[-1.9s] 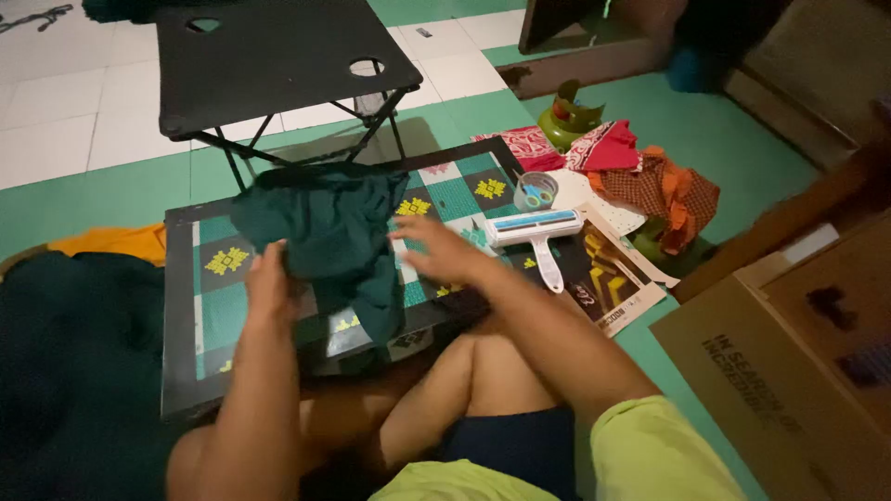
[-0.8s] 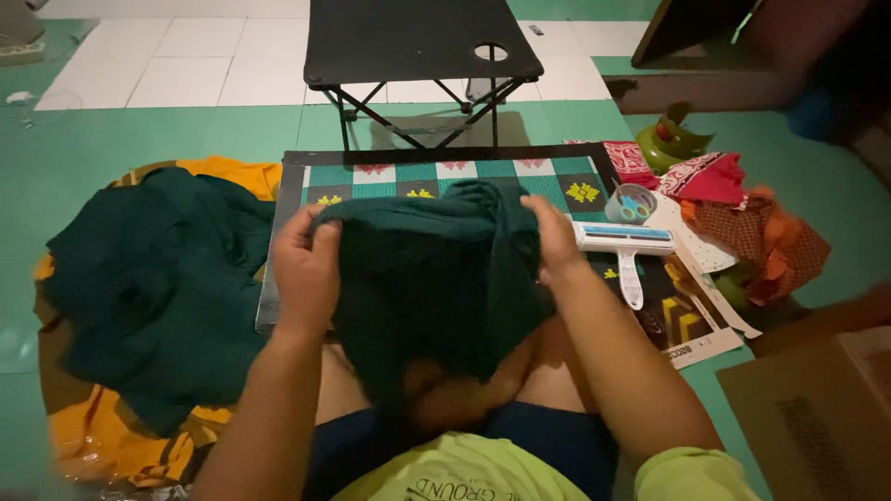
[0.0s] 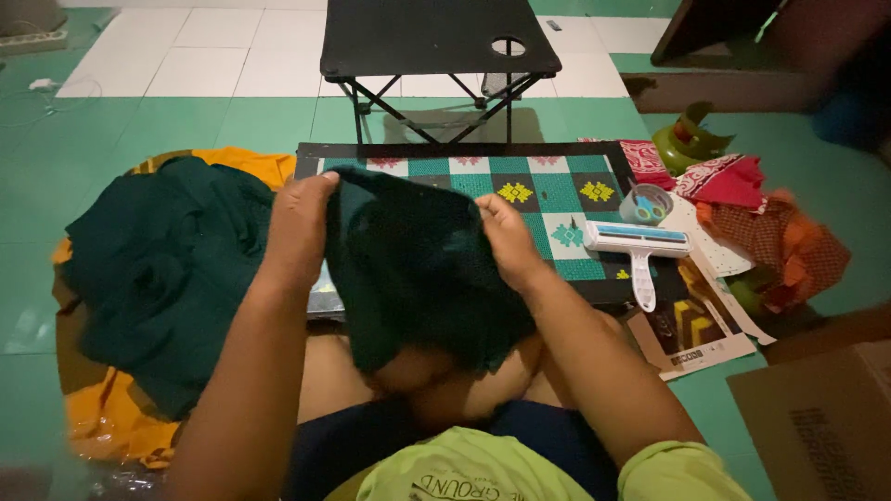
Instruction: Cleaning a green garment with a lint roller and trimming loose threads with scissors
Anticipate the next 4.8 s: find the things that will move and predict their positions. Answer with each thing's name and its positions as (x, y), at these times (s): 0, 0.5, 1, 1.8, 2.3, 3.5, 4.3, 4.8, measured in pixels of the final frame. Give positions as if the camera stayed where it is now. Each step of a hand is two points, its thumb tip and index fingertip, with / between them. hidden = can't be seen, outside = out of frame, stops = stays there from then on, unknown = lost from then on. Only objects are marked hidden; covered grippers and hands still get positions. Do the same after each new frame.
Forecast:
dark green garment: (418, 271) (421, 259) (435, 291) (439, 285) (447, 295) (451, 285) (453, 287) (453, 272)
left hand: (337, 167)/(335, 196) (337, 170)/(330, 200) (428, 232)/(407, 230) (368, 236)/(376, 236) (402, 259)/(406, 262) (375, 251)/(391, 256) (424, 273)/(426, 263) (453, 289)/(457, 272)
right hand: (476, 211)/(468, 208) (491, 215)/(486, 190) (480, 238)/(467, 233) (514, 238)/(503, 227) (509, 240)/(504, 238) (523, 237)/(507, 223) (513, 235)/(508, 228) (463, 276)/(460, 258)

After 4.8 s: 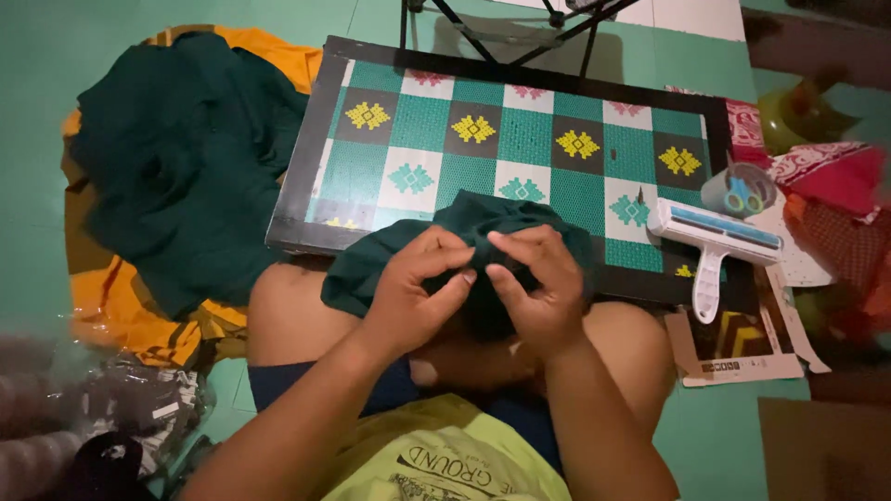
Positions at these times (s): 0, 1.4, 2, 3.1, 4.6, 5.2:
left hand: (474, 275)/(484, 256) (430, 236)/(438, 222) (409, 240)/(412, 245) (427, 246)/(427, 250) (370, 200)/(382, 195) (407, 234)/(415, 233)
right hand: (490, 263)/(491, 238) (491, 242)/(493, 226) (549, 229)/(543, 230) (559, 241)/(564, 209) (543, 240)/(535, 223) (503, 258)/(499, 248)

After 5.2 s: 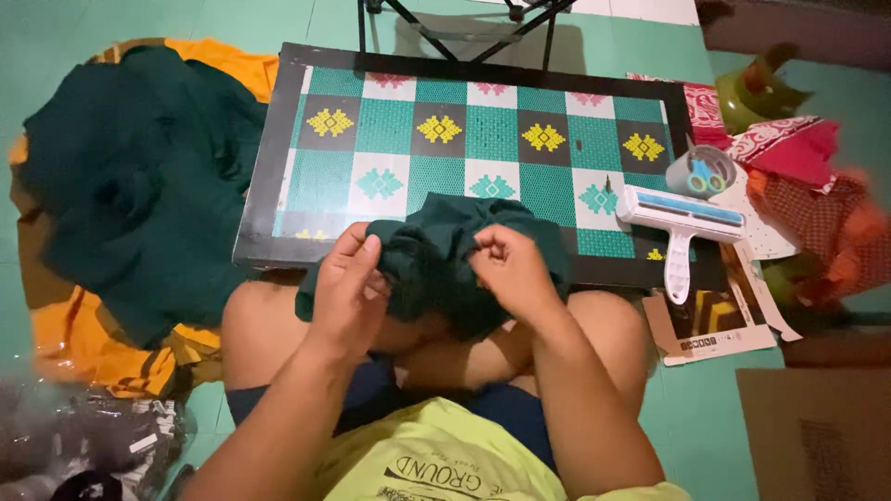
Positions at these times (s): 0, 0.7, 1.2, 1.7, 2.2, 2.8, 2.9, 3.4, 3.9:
dark green garment: (439, 262) (446, 263) (466, 260) (468, 257) (473, 262) (471, 264) (470, 264) (471, 265) (451, 260)
left hand: (374, 240)/(383, 239) (343, 225)/(351, 226) (451, 262)/(451, 240) (481, 267)/(486, 241) (458, 251)/(462, 245) (462, 257)/(463, 248) (461, 254)/(462, 248) (461, 253)/(464, 245) (438, 225)/(452, 217)
right hand: (476, 256)/(472, 246) (524, 259)/(525, 250) (493, 250)/(503, 251) (483, 256)/(496, 245) (497, 244)/(487, 233) (499, 233)/(492, 242) (494, 234)/(490, 243) (495, 230)/(488, 238) (458, 254)/(458, 253)

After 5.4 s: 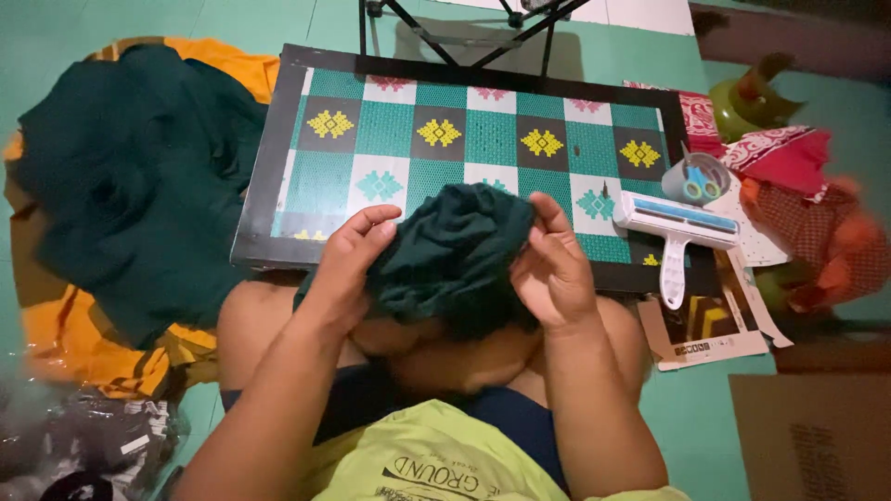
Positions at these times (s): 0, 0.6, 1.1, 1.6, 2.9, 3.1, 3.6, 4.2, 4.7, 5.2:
dark green garment: (452, 257) (453, 262) (437, 263) (447, 281) (447, 248) (455, 227) (459, 232) (458, 242) (461, 241) (459, 252)
left hand: (393, 225)/(397, 214) (411, 299)/(414, 281) (302, 246)/(321, 256) (374, 272)/(371, 244) (352, 224)/(360, 223) (372, 226)/(384, 215) (404, 290)/(399, 255) (411, 315)/(420, 332) (441, 327)/(438, 331) (371, 275)/(389, 281)
right hand: (533, 233)/(534, 197) (557, 249)/(561, 188) (580, 252)/(578, 205) (535, 263)/(537, 230) (523, 172)/(547, 132) (396, 313)/(400, 261) (443, 292)/(434, 292) (466, 294)/(466, 288) (450, 318)/(459, 300) (505, 291)/(491, 266)

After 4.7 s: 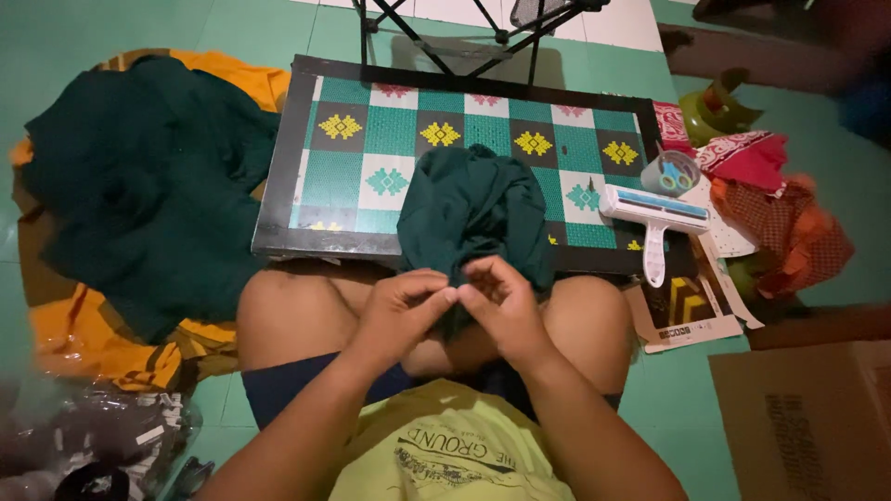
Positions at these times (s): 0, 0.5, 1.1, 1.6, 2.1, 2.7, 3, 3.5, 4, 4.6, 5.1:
left hand: (456, 295)/(454, 298) (394, 250)/(411, 253) (397, 264)/(412, 267) (439, 274)/(443, 246) (468, 276)/(465, 277) (479, 294)/(474, 282) (460, 283)/(468, 284) stops
right hand: (462, 288)/(469, 274) (509, 264)/(497, 242) (515, 269)/(500, 262) (514, 273)/(498, 273) (488, 280)/(494, 270) (475, 277)/(474, 271) (475, 281)/(475, 274) (470, 282)/(469, 276) (473, 281)/(469, 265) (469, 277)/(468, 274) (473, 267)/(472, 270)

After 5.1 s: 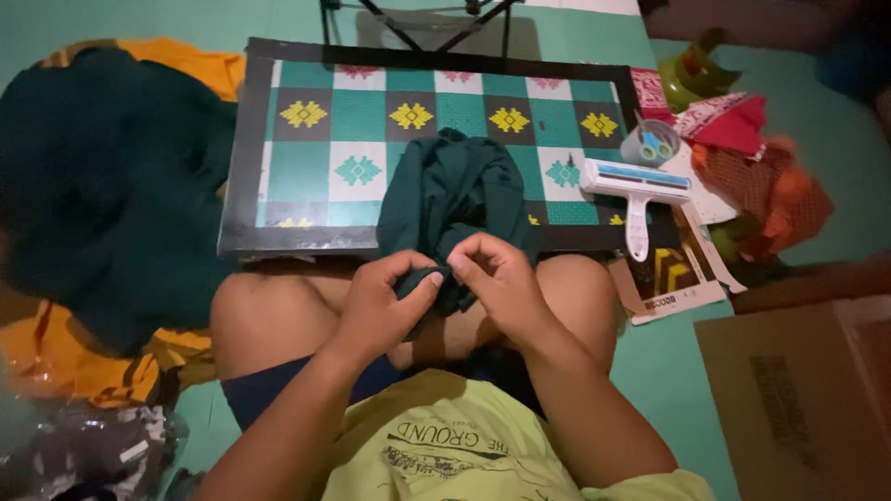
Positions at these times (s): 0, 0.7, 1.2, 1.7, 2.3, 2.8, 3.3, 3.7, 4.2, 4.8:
small blue-handled scissors: (651, 143) (650, 136) (644, 133) (496, 275) (464, 287) (468, 286) (467, 288) (465, 288) (468, 289) (472, 293)
left hand: (437, 277)/(443, 274) (436, 266)/(441, 263) (426, 257)/(433, 252) (423, 251)/(433, 248) (433, 266)/(442, 258) (434, 271)/(440, 259) (436, 275)/(442, 260) stops
right hand: (452, 256)/(451, 259) (647, 144)/(650, 134) (657, 151)/(659, 140) (505, 300)/(493, 257) (480, 318)/(459, 280) (484, 315)/(467, 274) (476, 319)/(459, 280) (476, 313)/(461, 279) (477, 315)/(465, 280) (482, 318)/(469, 284)

